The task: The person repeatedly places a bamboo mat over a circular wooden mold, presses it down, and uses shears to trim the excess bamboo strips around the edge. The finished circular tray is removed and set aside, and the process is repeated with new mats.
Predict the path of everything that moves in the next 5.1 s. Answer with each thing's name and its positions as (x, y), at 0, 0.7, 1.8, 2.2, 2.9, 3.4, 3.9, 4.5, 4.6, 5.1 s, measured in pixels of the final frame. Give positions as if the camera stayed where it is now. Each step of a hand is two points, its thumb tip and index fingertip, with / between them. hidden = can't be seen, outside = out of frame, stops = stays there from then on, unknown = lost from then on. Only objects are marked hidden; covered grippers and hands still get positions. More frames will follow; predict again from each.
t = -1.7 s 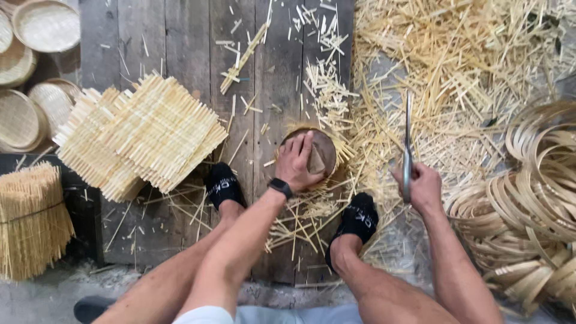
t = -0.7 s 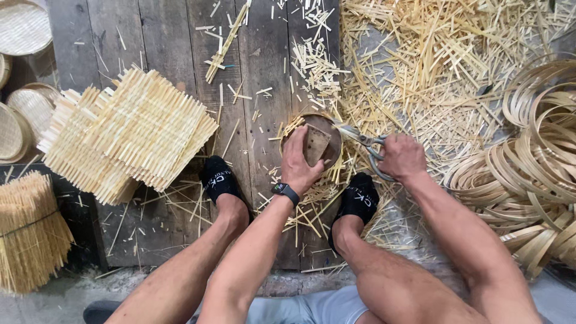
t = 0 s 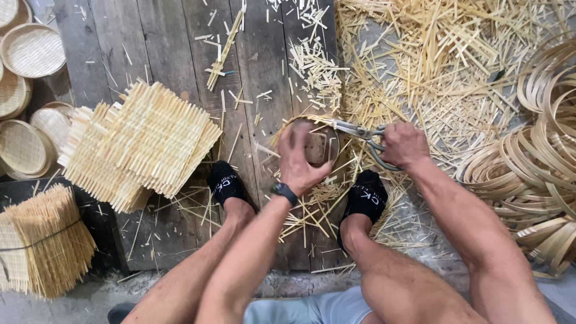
large metal shears: (367, 135) (360, 135) (353, 131) (353, 131) (362, 137) (385, 127) (405, 114) stops
round wooden mold with block handle: (311, 147) (317, 147) (313, 145) (315, 145) (310, 147) (312, 147) (322, 152) (320, 153) (320, 153) (317, 146)
round woven bamboo tray: (311, 144) (316, 145) (312, 144) (315, 144) (310, 147) (312, 147) (322, 151) (320, 153) (321, 153) (318, 146)
left hand: (322, 164)/(303, 128) (321, 172)/(320, 126) (310, 168)/(316, 129) (329, 163)/(323, 130) (323, 165)/(308, 127) (302, 136)/(281, 116) (316, 122)/(311, 119) (297, 153)/(295, 151) (297, 153)/(293, 152) (306, 163)/(309, 163)
right hand: (379, 139)/(389, 135) (379, 140)/(392, 137) (370, 141)/(383, 134) (365, 142)/(384, 131) (376, 144)/(389, 137) (391, 140)/(407, 140) (342, 143)/(344, 144) (344, 156)/(345, 159) (345, 155)/(348, 158) (338, 160)/(340, 165)

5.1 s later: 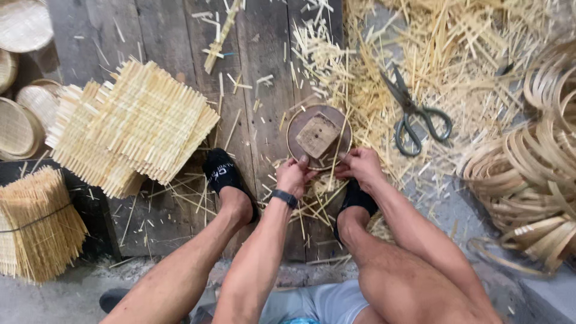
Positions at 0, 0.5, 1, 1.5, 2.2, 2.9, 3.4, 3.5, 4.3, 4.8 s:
round wooden mold with block handle: (319, 137) (323, 141) (348, 145) (293, 141) (265, 156) (265, 156) (265, 156) hidden hidden hidden
round woven bamboo tray: (319, 137) (319, 129) (283, 97) hidden hidden hidden hidden hidden hidden outside
woven bamboo mat: (159, 121) (159, 121) (159, 121) (159, 121) (133, 101) (171, 94) (296, 108) (302, 130) (306, 143) (307, 139)
left hand: (306, 154)/(308, 154) (310, 134)/(309, 123) (253, 106)/(252, 104) (293, 122)/(295, 123) (160, 118)/(147, 97) (212, 126)/(181, 94) (269, 154)/(282, 143) (283, 178)/(299, 164) (271, 151)/(267, 144) (232, 130)/(220, 119)
right hand: (338, 152)/(340, 158) (322, 158)/(341, 132) (370, 158)/(367, 136) (345, 135)/(331, 131) (340, 144)/(337, 150) (355, 141)/(346, 144) (370, 121)/(347, 127) (350, 127)/(344, 127) (346, 144)/(355, 134) outside

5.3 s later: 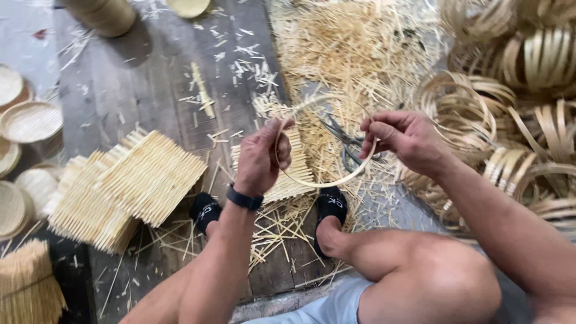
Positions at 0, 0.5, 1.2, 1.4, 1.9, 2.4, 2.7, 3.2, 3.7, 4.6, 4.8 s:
thin bamboo hoop: (324, 141) (309, 194) (263, 142) (276, 169) (265, 157) (274, 170) (273, 169) (273, 171) (273, 171) (281, 170) (281, 170)
left hand: (272, 122)/(290, 122) (263, 125)/(282, 158) (211, 136)/(224, 143) (240, 141)/(244, 154) (225, 144)/(232, 150) (247, 168)/(245, 166) (247, 167)/(243, 165) (248, 169)/(244, 166) (249, 169)/(247, 166) (271, 150)/(270, 141) (271, 150)/(270, 142)
right hand: (369, 128)/(360, 125) (285, 158)/(283, 155) (304, 112)/(287, 125) (296, 131)/(288, 144) (297, 141)/(294, 141) (297, 159)/(298, 150) (295, 159)/(297, 152) (295, 158)/(296, 152) (296, 160)/(298, 153) (271, 210)/(267, 176) (270, 207)/(264, 174)

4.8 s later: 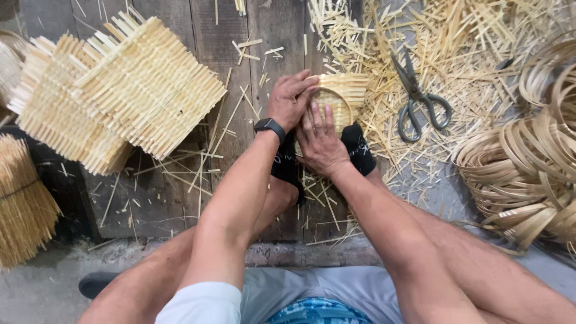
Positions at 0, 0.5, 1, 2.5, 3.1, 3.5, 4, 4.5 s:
large metal shears: (417, 96) (417, 96) (417, 96) (410, 99) (413, 117) (360, 132) (368, 114) (375, 112)
round wooden mold with block handle: hidden hidden hidden (312, 105) (314, 108) (315, 108) (321, 108) (321, 113)
woven bamboo mat: (331, 108) (330, 109) (316, 124) (318, 103) (317, 105) (317, 105) (323, 105) (325, 110)
left hand: (318, 87)/(319, 76) (316, 90)/(317, 80) (313, 81)/(312, 85) (326, 123)/(303, 82) (335, 127)/(306, 88) (333, 124)/(308, 85) (337, 131)/(309, 89) (316, 139)/(327, 91)
right hand: (296, 155)/(298, 116) (299, 143)/(296, 116) (319, 86)/(317, 83) (411, 130)/(428, 113) (387, 140)/(393, 136) (347, 145)/(351, 154) (374, 126)/(393, 121) (382, 118)/(393, 117)

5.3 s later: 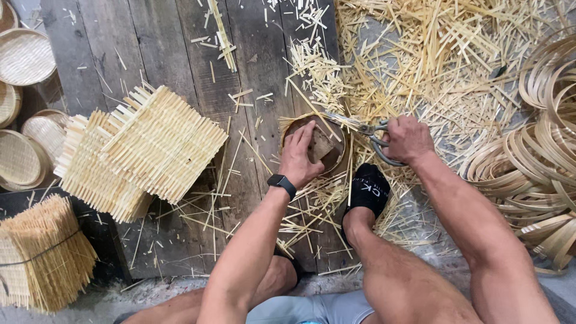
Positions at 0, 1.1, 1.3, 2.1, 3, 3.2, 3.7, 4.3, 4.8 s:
large metal shears: (367, 131) (358, 130) (362, 133) (361, 131) (407, 109) stops
round wooden mold with block handle: (314, 144) (314, 142) (310, 142) (309, 142) (318, 151) (321, 153) (319, 155) (313, 148) (328, 151)
woven bamboo mat: (314, 143) (315, 141) (310, 141) (310, 142) (319, 148) (323, 150) (320, 154) (313, 148) (315, 143)
left hand: (320, 164)/(312, 121) (322, 164)/(305, 119) (321, 163)/(307, 120) (308, 166)/(315, 125) (310, 118)/(306, 115) (316, 121)/(311, 116) (292, 150)/(293, 149) (304, 166)/(307, 163) (311, 155)/(308, 142)
right hand: (378, 136)/(391, 133) (365, 144)/(383, 129) (371, 138)/(385, 135) (372, 138)/(383, 139) (349, 146)/(352, 139) (341, 142)/(345, 141) (348, 152)/(349, 155) (339, 162)/(338, 164) (318, 167)/(339, 137)

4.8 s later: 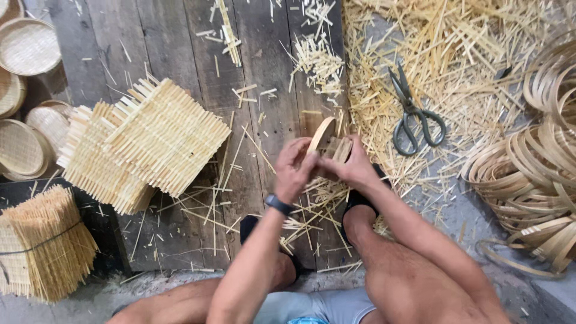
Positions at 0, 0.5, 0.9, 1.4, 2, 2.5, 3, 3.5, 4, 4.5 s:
round wooden mold with block handle: (331, 148) (356, 145) (345, 143) (304, 133) (303, 134) hidden hidden hidden hidden hidden
woven bamboo mat: (320, 140) (295, 161) outside stops
woven bamboo mat with long loose ends: (168, 137) (168, 137) (168, 137) (158, 131) (173, 75) (301, 136) (308, 146) (310, 161) stops
thin bamboo hoop: hidden hidden hidden hidden hidden hidden hidden hidden (418, 206) (364, 238)
left hand: (314, 152)/(311, 139) (278, 151)/(274, 150) (293, 105)/(301, 109) (221, 130)/(211, 104) (216, 130)/(206, 108) (276, 142)/(256, 134) (268, 150)/(257, 138) (233, 140)/(213, 133) (379, 169)/(381, 152) (274, 127)/(296, 183)
right hand: (321, 165)/(342, 135) (374, 149)/(369, 134) (366, 148)/(358, 131) (330, 141)/(327, 144) (357, 126)/(345, 126) (333, 138)/(339, 134) (353, 139)/(364, 129) (560, 146)/(570, 136) (435, 168)/(434, 150) (315, 199)/(316, 189)

